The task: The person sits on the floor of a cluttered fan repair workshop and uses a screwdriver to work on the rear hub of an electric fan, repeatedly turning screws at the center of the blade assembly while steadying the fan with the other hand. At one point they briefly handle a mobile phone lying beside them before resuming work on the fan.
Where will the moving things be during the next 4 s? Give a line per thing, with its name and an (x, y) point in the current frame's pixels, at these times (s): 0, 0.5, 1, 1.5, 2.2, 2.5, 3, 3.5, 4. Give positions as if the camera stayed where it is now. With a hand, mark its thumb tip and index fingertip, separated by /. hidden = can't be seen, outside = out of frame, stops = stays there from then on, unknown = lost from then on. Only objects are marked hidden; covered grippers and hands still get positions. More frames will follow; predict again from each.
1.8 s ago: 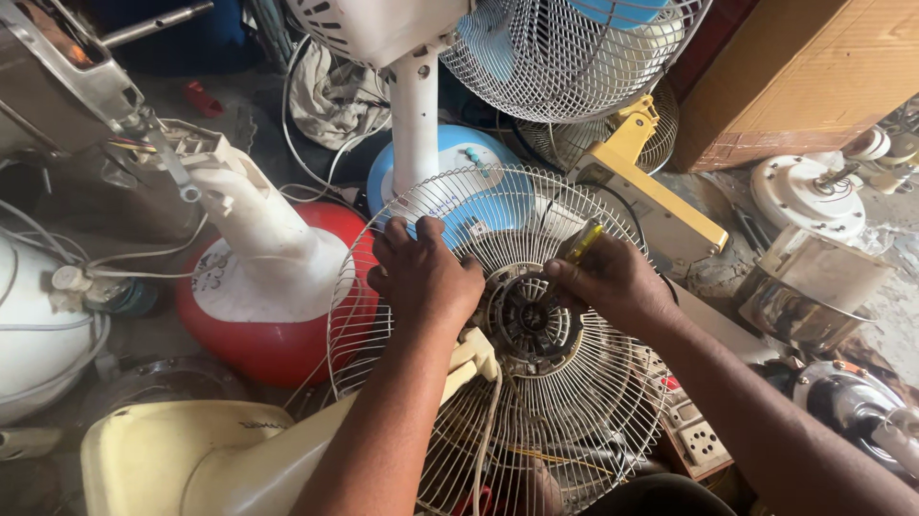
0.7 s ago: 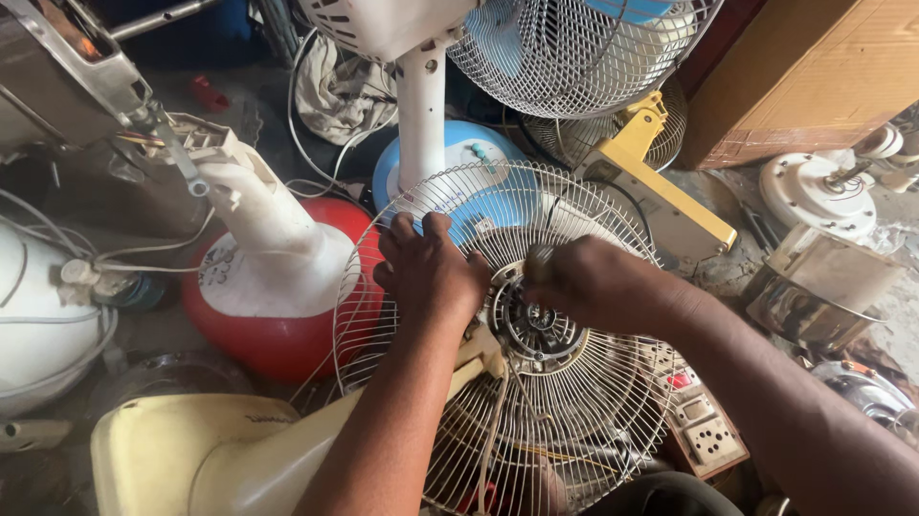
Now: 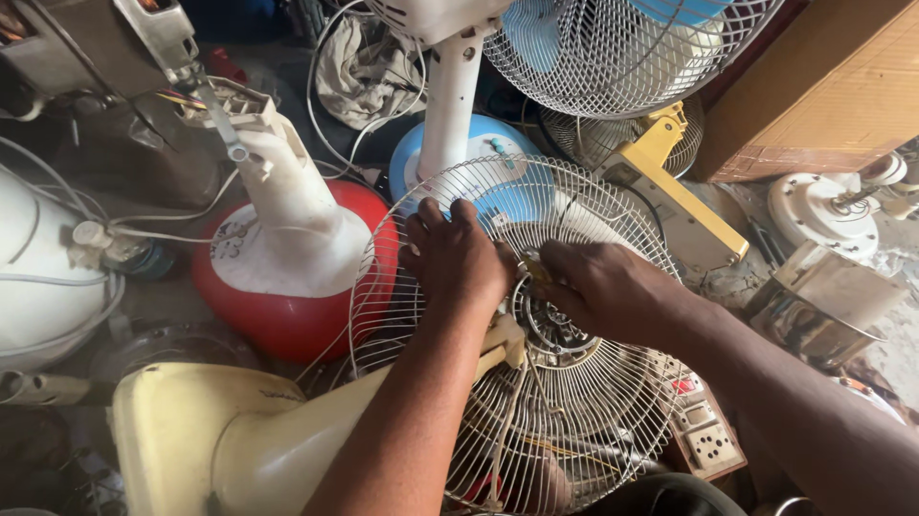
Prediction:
yellow-handled screwdriver: (536, 271) (548, 255) (518, 311) (523, 333) (620, 325) (613, 339) (606, 344) (615, 354) (604, 360)
left hand: (501, 250)/(459, 214) (499, 250)/(458, 214) (477, 237)/(457, 209) (468, 241)/(450, 212) (450, 247)/(434, 216) stops
right hand: (539, 286)/(550, 273) (548, 278)/(556, 265) (533, 315)/(525, 303) (540, 334)/(517, 310) (603, 332)/(611, 319) (588, 344)/(584, 333) (591, 351)/(585, 340) (585, 356)/(580, 346) (585, 366)/(579, 347)

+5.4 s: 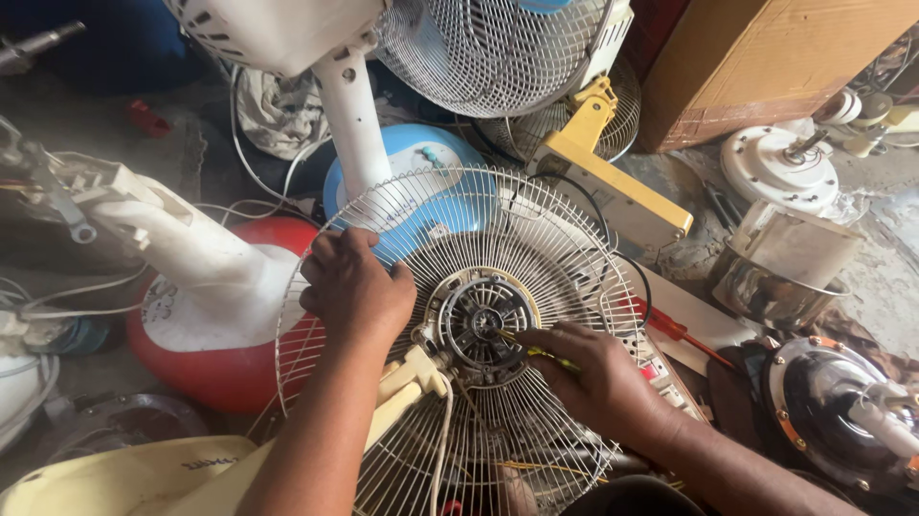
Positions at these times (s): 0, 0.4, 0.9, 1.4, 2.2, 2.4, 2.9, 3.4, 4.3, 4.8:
yellow-handled screwdriver: (546, 355) (557, 351) (552, 349) (549, 344) (550, 334) (529, 307) (510, 303) (505, 297) (514, 303) (528, 285)
left hand: (400, 270)/(366, 238) (396, 269)/(367, 237) (405, 268)/(374, 236) (434, 286)/(382, 234) (438, 286)/(385, 233) (441, 285)/(385, 233) (458, 290)/(389, 231) (449, 290)/(389, 232) (459, 288)/(390, 232) (444, 289)/(389, 231)
right hand: (533, 364)/(517, 332) (548, 359)/(522, 329) (537, 351)/(520, 326) (539, 351)/(515, 324) (545, 343)/(526, 317) (551, 316)/(526, 302) (515, 297)/(501, 303) (502, 292)/(497, 297) (514, 301)/(509, 305) (542, 295)/(515, 289)

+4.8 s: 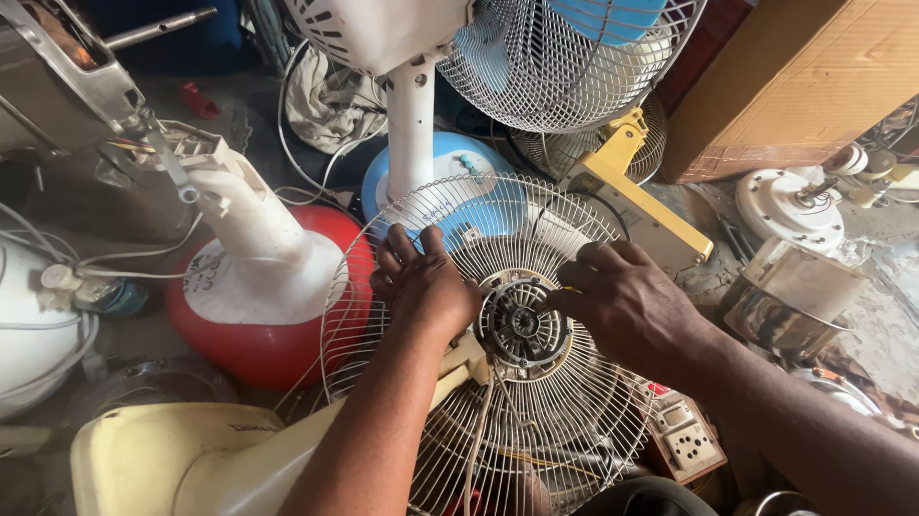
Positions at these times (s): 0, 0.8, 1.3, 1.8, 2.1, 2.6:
yellow-handled screwdriver: (561, 292) (635, 381) (557, 339) (559, 342) (563, 343) (572, 343)
left hand: (473, 291)/(426, 231) (443, 272)/(415, 226) stops
right hand: (574, 304)/(549, 295) (646, 408)/(645, 378) (552, 349)/(545, 328) (556, 350)/(545, 326) (556, 352)/(549, 327) (566, 348)/(560, 327)

